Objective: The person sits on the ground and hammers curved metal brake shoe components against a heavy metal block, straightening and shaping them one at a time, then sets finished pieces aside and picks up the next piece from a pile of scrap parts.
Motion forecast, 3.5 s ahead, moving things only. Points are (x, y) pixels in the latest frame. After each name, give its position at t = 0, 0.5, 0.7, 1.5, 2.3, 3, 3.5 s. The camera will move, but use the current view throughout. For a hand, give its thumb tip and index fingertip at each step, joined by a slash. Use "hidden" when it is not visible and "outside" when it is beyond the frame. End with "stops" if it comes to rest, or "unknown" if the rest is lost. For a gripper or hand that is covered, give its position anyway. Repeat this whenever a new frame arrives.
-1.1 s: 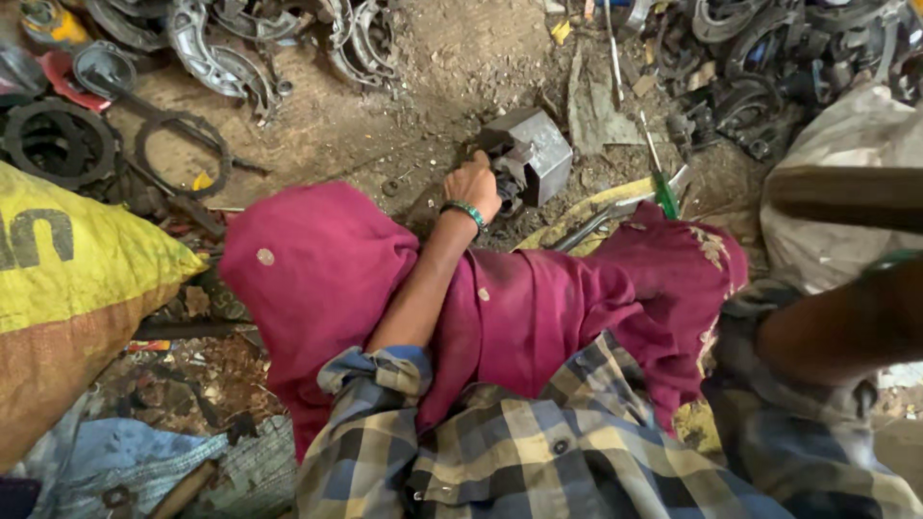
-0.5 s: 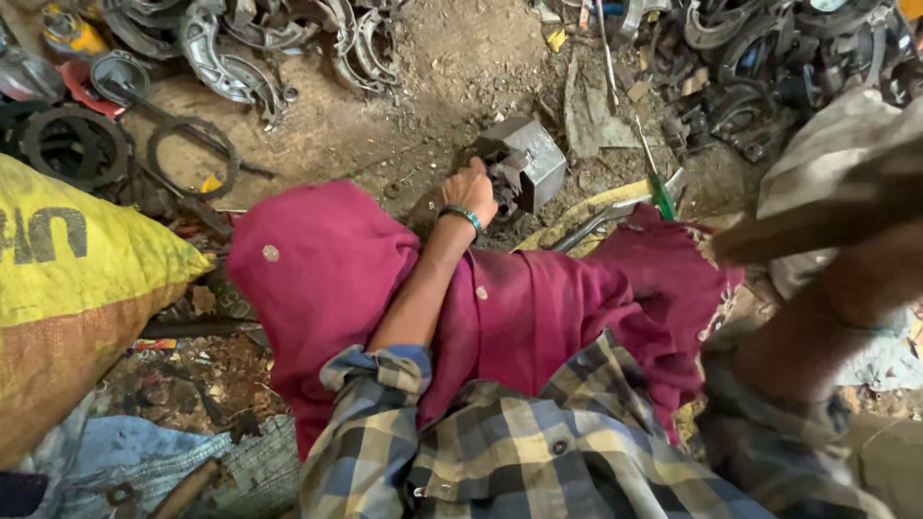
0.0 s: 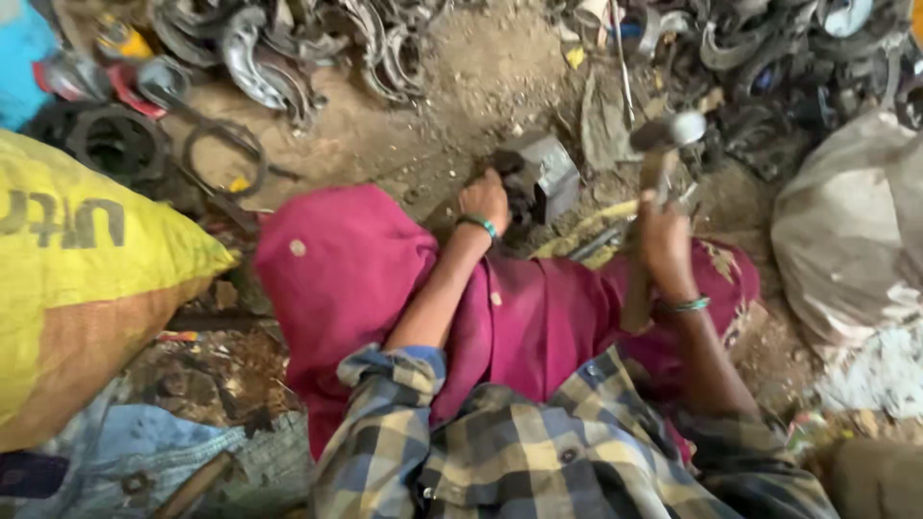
wooden-handled hammer: (653, 195) (790, 203) (642, 195) (636, 197) (620, 246) stops
dark metal brake shoe assembly: (513, 187) (511, 193) (511, 193) (511, 193) (480, 168) (435, 100) (479, 128)
left hand: (499, 189)/(492, 176) (496, 202)/(489, 186) (492, 203)/(483, 181) (495, 197)/(481, 163) (482, 179)/(475, 138) (446, 118)/(425, 97) (469, 153)/(448, 110)
right hand: (644, 194)/(646, 212) (733, 211)/(726, 212) (633, 194)/(635, 206) (623, 193)/(631, 206) (610, 230)/(622, 228) (564, 179)/(565, 168) (527, 80)/(536, 16)

